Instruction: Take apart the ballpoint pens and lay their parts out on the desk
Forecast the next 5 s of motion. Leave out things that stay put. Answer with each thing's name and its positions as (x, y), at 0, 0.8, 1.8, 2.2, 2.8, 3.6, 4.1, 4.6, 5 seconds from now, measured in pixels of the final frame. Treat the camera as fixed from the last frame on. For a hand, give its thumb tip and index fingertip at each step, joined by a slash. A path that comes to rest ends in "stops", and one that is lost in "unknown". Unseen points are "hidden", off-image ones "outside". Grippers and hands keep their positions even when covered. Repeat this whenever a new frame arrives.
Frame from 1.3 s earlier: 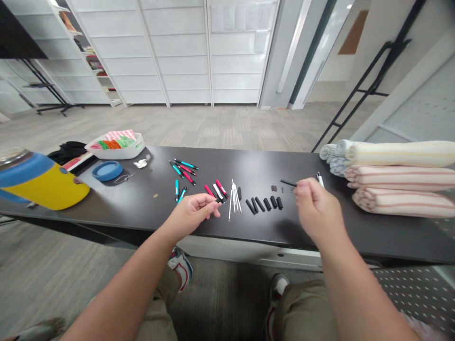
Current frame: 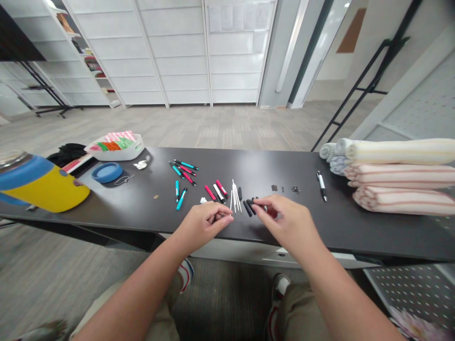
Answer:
black pen tube: (240, 193) (240, 193) (228, 207) (232, 218) (234, 220) (237, 224) (238, 227) (251, 217) (258, 211)
left hand: (230, 219)/(231, 216) (228, 215)/(227, 220) (225, 212)/(227, 214) (234, 225)/(238, 221) (239, 228)/(226, 229) (239, 233)/(231, 231) (235, 228)/(222, 249) (203, 201)/(205, 213) (219, 200)/(221, 201)
right hand: (256, 208)/(255, 205) (248, 199)/(243, 192) (232, 216)/(225, 208) (236, 213)/(240, 230) (239, 209)/(244, 231) (238, 215)/(241, 238) (239, 220)/(244, 241) unknown

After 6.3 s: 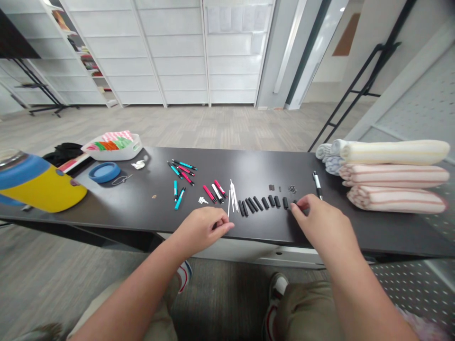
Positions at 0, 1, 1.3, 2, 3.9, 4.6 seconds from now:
teal pen barrel: (176, 189) (175, 190) (177, 196) (169, 192) (182, 191) (189, 197)
left hand: (232, 227)/(226, 229) (171, 191)/(177, 188) (169, 193)/(177, 191) (168, 194)/(168, 194) (188, 191)/(184, 189) (236, 223)/(233, 221)
right hand: (295, 207)/(301, 210) (257, 203)/(260, 216) (256, 204)/(258, 214) (255, 204)/(257, 214) outside outside

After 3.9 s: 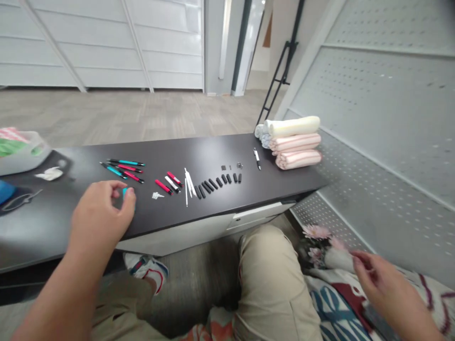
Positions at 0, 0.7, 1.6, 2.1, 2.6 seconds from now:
teal pen barrel: (125, 193) (136, 198) stops
smartphone: hidden outside outside (398, 327) (392, 319)
left hand: (131, 191)/(125, 190) (192, 208)/(190, 208) (199, 211)/(195, 209) stops
right hand: (348, 262)/(348, 256) outside outside/(409, 333) outside/(422, 333) (384, 339)/(410, 336)

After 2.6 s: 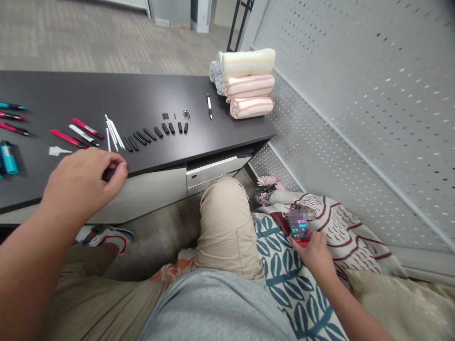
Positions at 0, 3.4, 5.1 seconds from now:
smartphone: (299, 226) (298, 236) (297, 236)
left hand: (123, 167)/(120, 164) (297, 244)/(295, 235) (296, 237)/(291, 234)
right hand: (292, 239)/(307, 233) (304, 242)/(301, 236) (303, 242)/(300, 236)

